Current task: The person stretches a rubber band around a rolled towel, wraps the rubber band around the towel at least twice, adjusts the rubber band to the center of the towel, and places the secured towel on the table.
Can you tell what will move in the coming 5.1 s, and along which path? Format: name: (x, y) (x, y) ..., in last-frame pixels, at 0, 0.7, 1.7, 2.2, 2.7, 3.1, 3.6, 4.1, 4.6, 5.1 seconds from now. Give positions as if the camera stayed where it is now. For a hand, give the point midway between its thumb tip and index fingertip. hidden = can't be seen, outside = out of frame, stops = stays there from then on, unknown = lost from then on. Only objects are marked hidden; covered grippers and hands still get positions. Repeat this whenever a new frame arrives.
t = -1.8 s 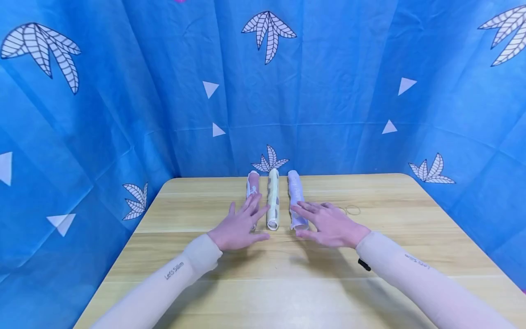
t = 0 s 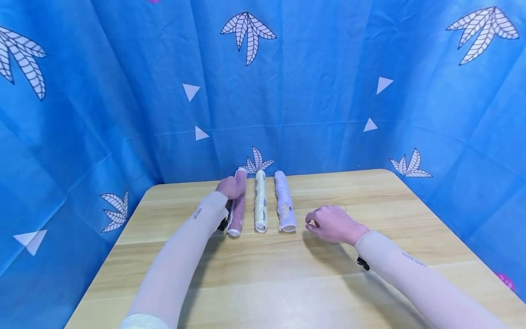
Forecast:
pink rolled towel: (238, 204) (237, 207) (241, 208) (246, 201) (253, 200) (255, 202) (258, 210) (259, 213) stops
left hand: (237, 183) (241, 182) (251, 189) (252, 193) (255, 197) (256, 199) (260, 205) (261, 210) stops
right hand: (304, 227) (305, 228) (307, 231) (308, 233) (312, 232) (315, 229) (314, 229) (314, 229) (312, 230) (305, 234)

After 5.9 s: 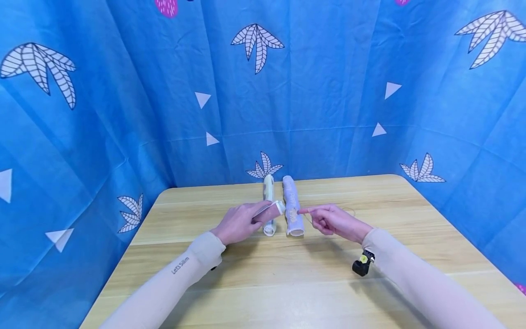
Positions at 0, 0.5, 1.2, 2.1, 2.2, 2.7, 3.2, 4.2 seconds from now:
pink rolled towel: (266, 214) (269, 215) (277, 221) (282, 222) (263, 233) (261, 243) (263, 253) (268, 240)
thin rubber band: (307, 217) (302, 208) (302, 217) (280, 226) (282, 219) (278, 218) (295, 218) (278, 231)
left hand: (264, 213) (270, 215) (280, 221) (278, 230) (272, 223) (268, 218) (273, 225) (275, 228)
right hand: (304, 217) (297, 208) (290, 215) (280, 223) (282, 224) (283, 224) (305, 199) (279, 237)

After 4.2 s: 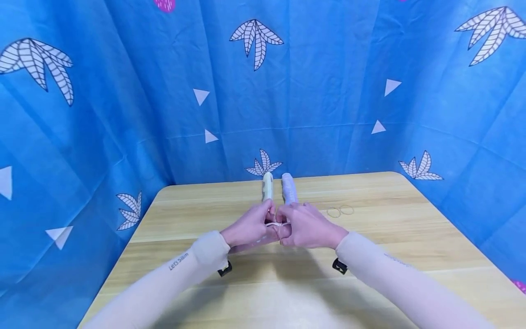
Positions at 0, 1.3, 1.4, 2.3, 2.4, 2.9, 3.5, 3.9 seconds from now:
pink rolled towel: (267, 237) (281, 218) (282, 218) (284, 222) (283, 222) (276, 225) (279, 220) (280, 221)
thin rubber band: (277, 228) (282, 219) (282, 219) (281, 222) (280, 223) (275, 224) hidden hidden
right hand: (278, 234) (283, 210) (283, 211) (285, 216) (284, 215) (282, 224) (282, 217) (283, 218)

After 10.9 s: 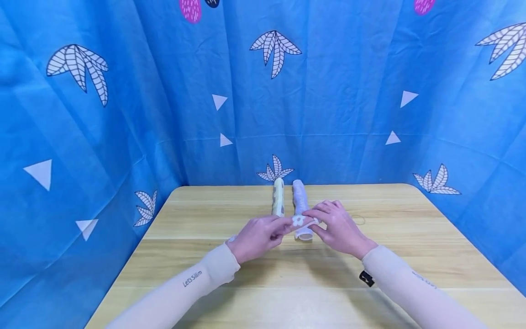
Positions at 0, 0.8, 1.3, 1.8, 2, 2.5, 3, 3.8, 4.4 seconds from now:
pink rolled towel: (288, 226) (287, 226) (278, 235) (286, 229) (286, 229) (284, 228) (279, 227) (284, 228) (285, 226)

